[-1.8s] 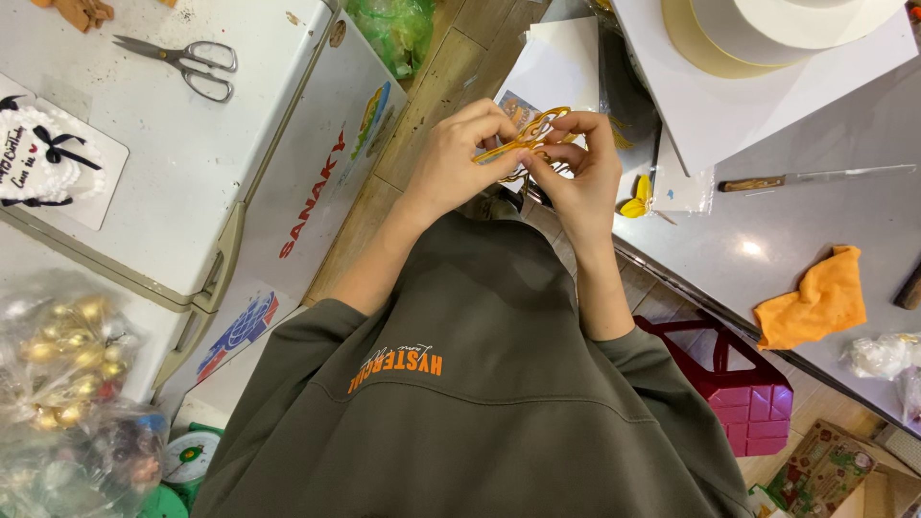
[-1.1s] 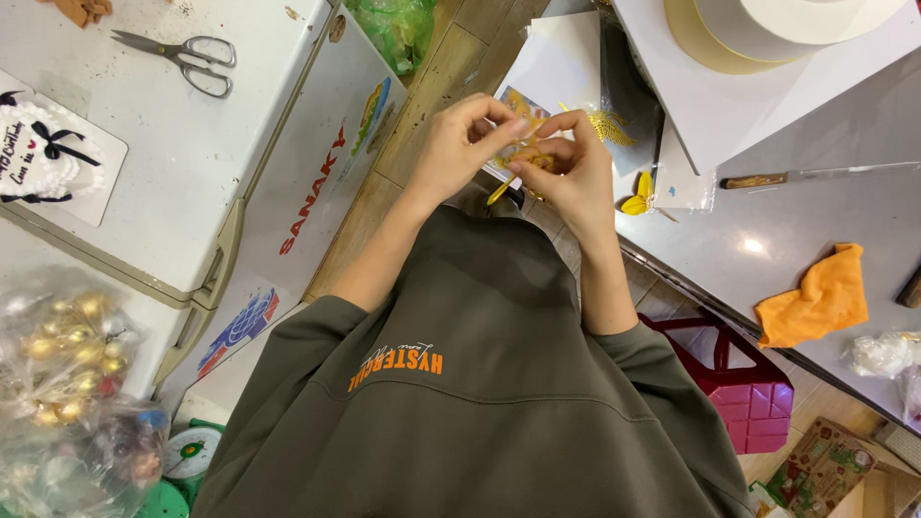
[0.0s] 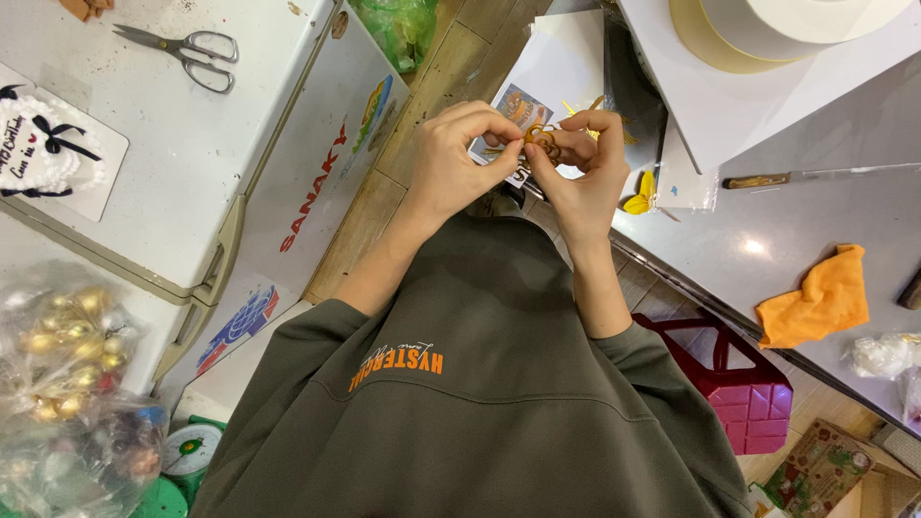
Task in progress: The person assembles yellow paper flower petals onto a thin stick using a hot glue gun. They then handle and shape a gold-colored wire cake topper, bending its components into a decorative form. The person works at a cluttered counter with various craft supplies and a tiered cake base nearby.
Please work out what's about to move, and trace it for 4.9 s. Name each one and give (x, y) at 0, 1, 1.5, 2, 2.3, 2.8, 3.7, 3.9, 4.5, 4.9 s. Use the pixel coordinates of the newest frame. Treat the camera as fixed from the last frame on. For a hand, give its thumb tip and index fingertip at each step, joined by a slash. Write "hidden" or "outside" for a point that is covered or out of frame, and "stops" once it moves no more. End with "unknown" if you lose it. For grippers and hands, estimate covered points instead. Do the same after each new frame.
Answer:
gold cloud-shaped cake topper: (535, 147) (487, 117) (496, 123) (508, 115) (510, 112) (510, 111) (507, 111) (511, 109) (473, 87) (479, 83)
gold cloud-shaped cake topper: hidden (509, 126) (528, 131) (537, 128) (540, 124) (543, 118) (539, 110) (539, 111) (514, 101) (524, 100)
gold cloud-shaped cake topper: hidden (576, 146) (622, 128) hidden hidden hidden hidden hidden hidden hidden
left hand: (516, 143)/(513, 134) (467, 106)/(472, 105) (469, 103)/(470, 108) (514, 128)/(492, 73) (512, 132)/(497, 76) (514, 128)/(491, 73) (509, 123)/(490, 90) (507, 124)/(484, 90) (489, 110)/(471, 76) (507, 121)/(487, 72)
right hand: (531, 146)/(568, 127) (591, 133)/(619, 111) (566, 133)/(578, 112) (532, 136)/(538, 118) (530, 137)/(556, 99) (524, 132)/(556, 97) (519, 123)/(553, 87) (516, 122)/(553, 87) (540, 120)/(536, 119) (537, 129)/(536, 130)

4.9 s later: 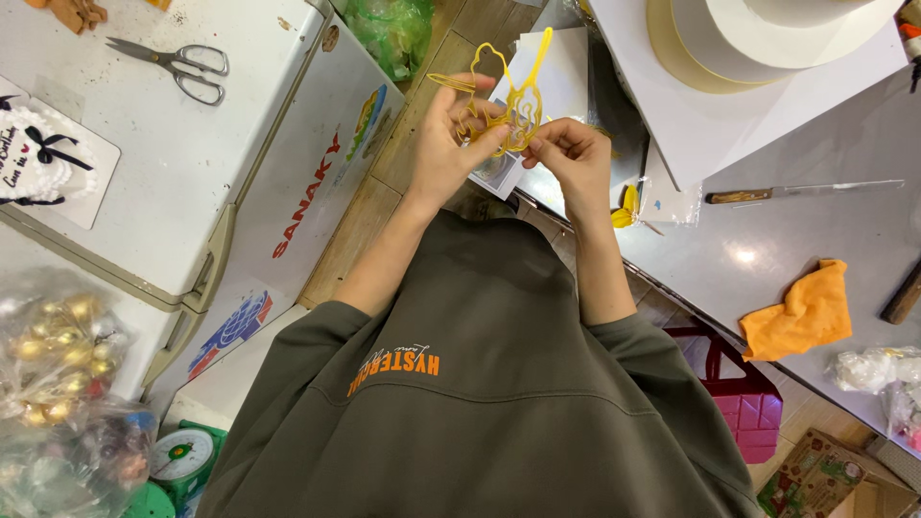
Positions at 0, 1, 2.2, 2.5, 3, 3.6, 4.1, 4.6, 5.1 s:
gold cloud-shaped cake topper: (478, 95) (475, 100) (506, 133) (505, 138) (521, 154) (544, 159) (562, 148) (579, 138) (554, 150)
gold cloud-shaped cake topper: (521, 112) (516, 109) (535, 143) (531, 155) (512, 180) (551, 140) (578, 112) (579, 105) (566, 111)
left hand: (503, 132)/(486, 85) (506, 129)/(493, 101) (508, 140)/(499, 127) (493, 114)/(494, 120) (506, 114)/(506, 113) (546, 134)/(540, 85) (553, 114)/(545, 83) (574, 122)/(555, 86) (551, 119)/(545, 96)
right hand: (533, 140)/(531, 141) (543, 131)/(549, 123) (520, 152)/(522, 144) (515, 159)/(520, 161) (516, 173)/(516, 168) (550, 153)/(534, 140) (563, 140)/(561, 127) (570, 130)/(576, 115) (564, 131)/(571, 117)

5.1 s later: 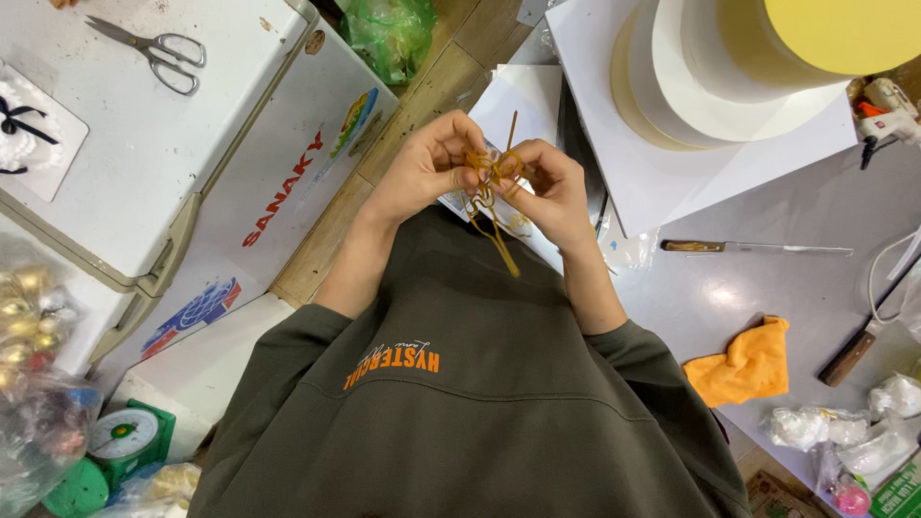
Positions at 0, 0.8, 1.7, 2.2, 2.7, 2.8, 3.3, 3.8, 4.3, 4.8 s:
gold cloud-shaped cake topper: (485, 201) (500, 184) (499, 192) (501, 194) (501, 189) (489, 191) (469, 191) (518, 207) stops
gold cloud-shaped cake topper: (498, 167) (514, 162) (517, 168) (520, 170) (522, 169) (525, 165) (529, 153) (532, 152) (527, 156) (523, 147)
left hand: (478, 175)/(479, 150) (487, 160)/(474, 133) (486, 160)/(474, 138) (477, 158)/(467, 144) (481, 166)/(465, 150) (471, 168)/(458, 150) (480, 170)/(479, 156) (519, 168)/(522, 154) (513, 164)/(514, 154) (504, 154)/(496, 149)
right hand: (498, 184)/(506, 171) (498, 178)/(510, 135) (496, 186)/(512, 119) (496, 189)/(512, 116) (493, 178)/(513, 115) (502, 171)/(504, 140) (522, 154)/(550, 124) (524, 162)/(546, 176) (518, 161)/(539, 175) (511, 180)/(504, 160)

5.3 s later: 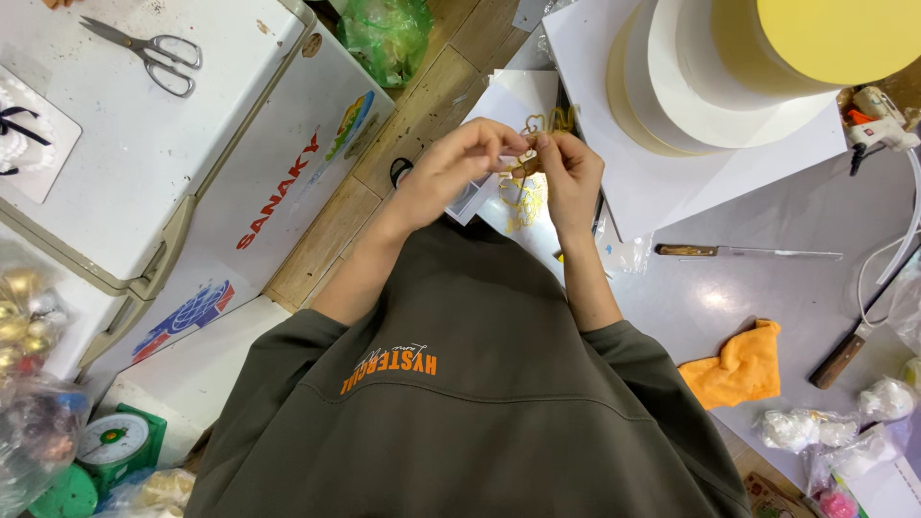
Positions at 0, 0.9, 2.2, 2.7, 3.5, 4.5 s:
gold cloud-shaped cake topper: (521, 210) (521, 210) (521, 210) (531, 213) (597, 159) (662, 149)
gold cloud-shaped cake topper: (527, 151) hidden (554, 127) stops
gold feathered foil ornament: hidden (556, 168) (537, 164) (541, 176) (544, 158) (544, 158)
left hand: (487, 159)/(490, 162) (420, 124)/(427, 115) (518, 167)/(505, 148) (516, 169)/(499, 161) (522, 177)/(523, 174) (525, 181)/(528, 177)
right hand: (542, 137)/(527, 144) (482, 175)/(488, 168) (547, 189)/(569, 176) (522, 216)/(539, 217) (540, 181)/(543, 166) (550, 183)/(547, 177)

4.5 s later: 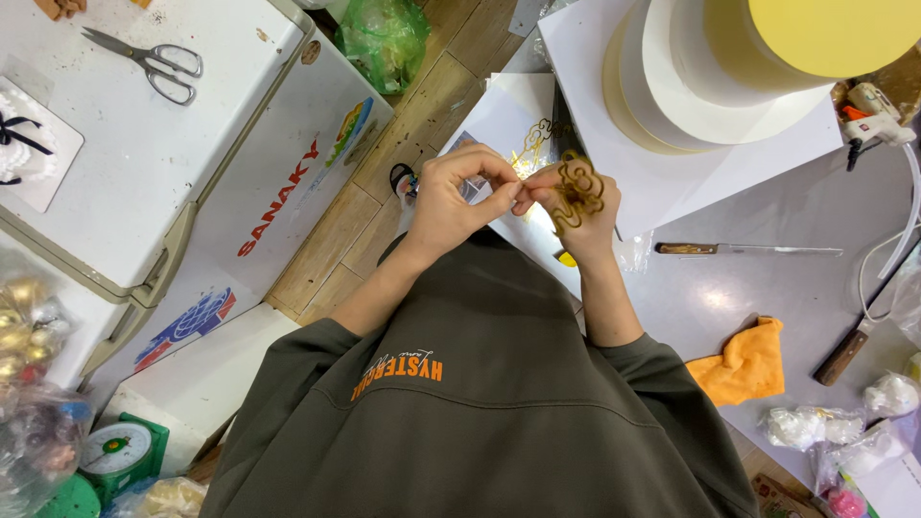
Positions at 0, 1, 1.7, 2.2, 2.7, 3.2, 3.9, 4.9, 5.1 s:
right hand: (536, 189)/(534, 182) (572, 191)/(547, 222) (556, 192)/(537, 218) (560, 185)/(539, 209) (558, 185)/(535, 210) (562, 184)/(534, 206) (554, 189)/(530, 207) (555, 197)/(528, 207) (548, 199)/(524, 207)

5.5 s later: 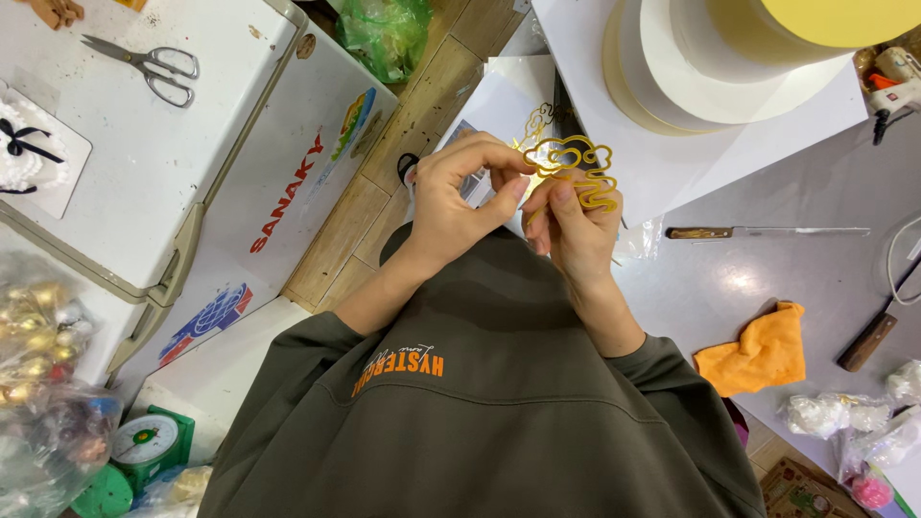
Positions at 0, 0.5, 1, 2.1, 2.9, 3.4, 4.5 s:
gold cloud-shaped cake topper: (574, 168) (565, 183) (569, 186) (514, 190) (536, 170) (536, 191) (553, 186)
left hand: (516, 180)/(519, 169) (516, 181)/(521, 175) (526, 189)/(524, 179) (506, 175)/(491, 176) (498, 187)/(496, 161) (519, 198)/(513, 191) (521, 213)/(519, 196)
right hand: (566, 182)/(535, 203) (543, 194)/(524, 197) (548, 197)/(528, 202) (516, 188)/(525, 182) (525, 191)/(520, 209) (528, 211)/(527, 229) (554, 200)/(540, 237)

